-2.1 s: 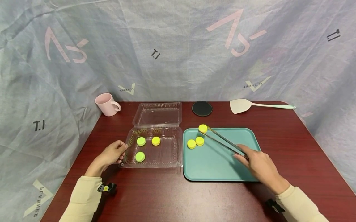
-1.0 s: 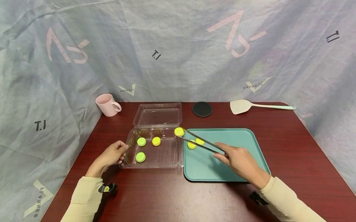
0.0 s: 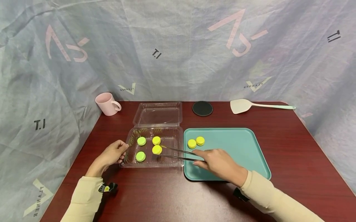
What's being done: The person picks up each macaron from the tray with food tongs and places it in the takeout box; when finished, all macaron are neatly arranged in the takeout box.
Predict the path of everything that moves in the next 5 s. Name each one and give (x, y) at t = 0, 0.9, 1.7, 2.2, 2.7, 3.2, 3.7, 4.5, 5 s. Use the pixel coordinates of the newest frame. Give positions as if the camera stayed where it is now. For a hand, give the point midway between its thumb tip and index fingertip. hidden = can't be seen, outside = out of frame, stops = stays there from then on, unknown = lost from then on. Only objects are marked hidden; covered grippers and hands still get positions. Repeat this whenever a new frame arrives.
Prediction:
metal food tongs: (188, 156) (184, 158) (185, 155) (194, 148) (202, 147) (214, 147) (228, 149) (229, 152) (228, 154)
yellow macaron: (157, 150) (155, 157) stops
right hand: (195, 159) (192, 163) (192, 158) (201, 153) (209, 151) (222, 151) (234, 154) (236, 159) (235, 160)

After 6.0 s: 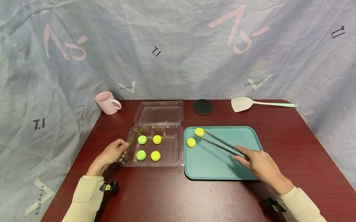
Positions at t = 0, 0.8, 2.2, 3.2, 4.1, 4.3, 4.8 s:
metal food tongs: (228, 147) (214, 144) (192, 145) (195, 145) (212, 144) (215, 144) (221, 151)
yellow macaron: (199, 132) (184, 130) (166, 138) (171, 141) stops
right hand: (236, 153) (221, 150) (201, 152) (202, 150) (220, 149) (223, 150) (228, 157)

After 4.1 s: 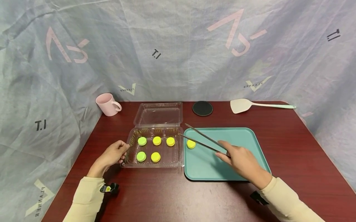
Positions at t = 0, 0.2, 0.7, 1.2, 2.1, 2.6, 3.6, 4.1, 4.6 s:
metal food tongs: (211, 144) (214, 145) (220, 152) (220, 155) (221, 155) (221, 151) (207, 154) (202, 157) (202, 158)
yellow macaron: (191, 144) (191, 144) (191, 144) (191, 144) (192, 141) (192, 137) (175, 142) (169, 150) (170, 151)
right hand: (219, 150) (222, 151) (227, 158) (228, 161) (228, 161) (229, 157) (215, 159) (210, 161) (211, 162)

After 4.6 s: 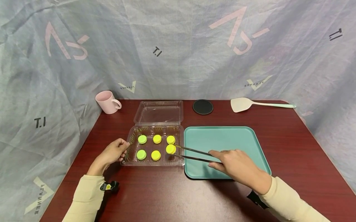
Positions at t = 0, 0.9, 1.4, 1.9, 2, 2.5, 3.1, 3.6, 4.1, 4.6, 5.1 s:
metal food tongs: (203, 157) (204, 157) (206, 153) (223, 146) (229, 145) (249, 143) (272, 147) (278, 150) (278, 152) stops
yellow macaron: (171, 149) (172, 158) stops
right hand: (211, 161) (212, 161) (213, 159) (231, 152) (237, 151) (256, 150) (278, 153) (285, 158) (278, 166) (277, 165) (247, 143)

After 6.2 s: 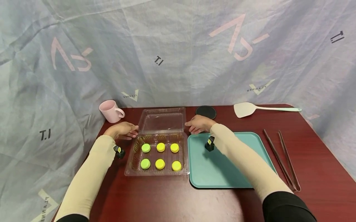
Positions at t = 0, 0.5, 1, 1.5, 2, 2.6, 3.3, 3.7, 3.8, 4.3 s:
clear plastic takeout box with hinged lid: (161, 141) (161, 141) (160, 139) (160, 135) (160, 135) (158, 145) (158, 153) stops
left hand: (140, 128) (142, 126) (140, 124) (138, 123) (137, 123) (134, 130) (133, 137) (133, 146) (132, 148) (130, 164)
right hand: (189, 124) (186, 121) (185, 119) (186, 116) (186, 117) (188, 130) (190, 140) (188, 150) (189, 150) (189, 166)

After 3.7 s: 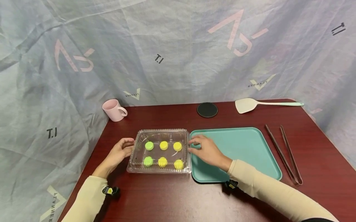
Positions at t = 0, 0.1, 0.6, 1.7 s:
left hand: (136, 143) (135, 145) (133, 161) unknown
right hand: (189, 146) (190, 147) (191, 161) unknown

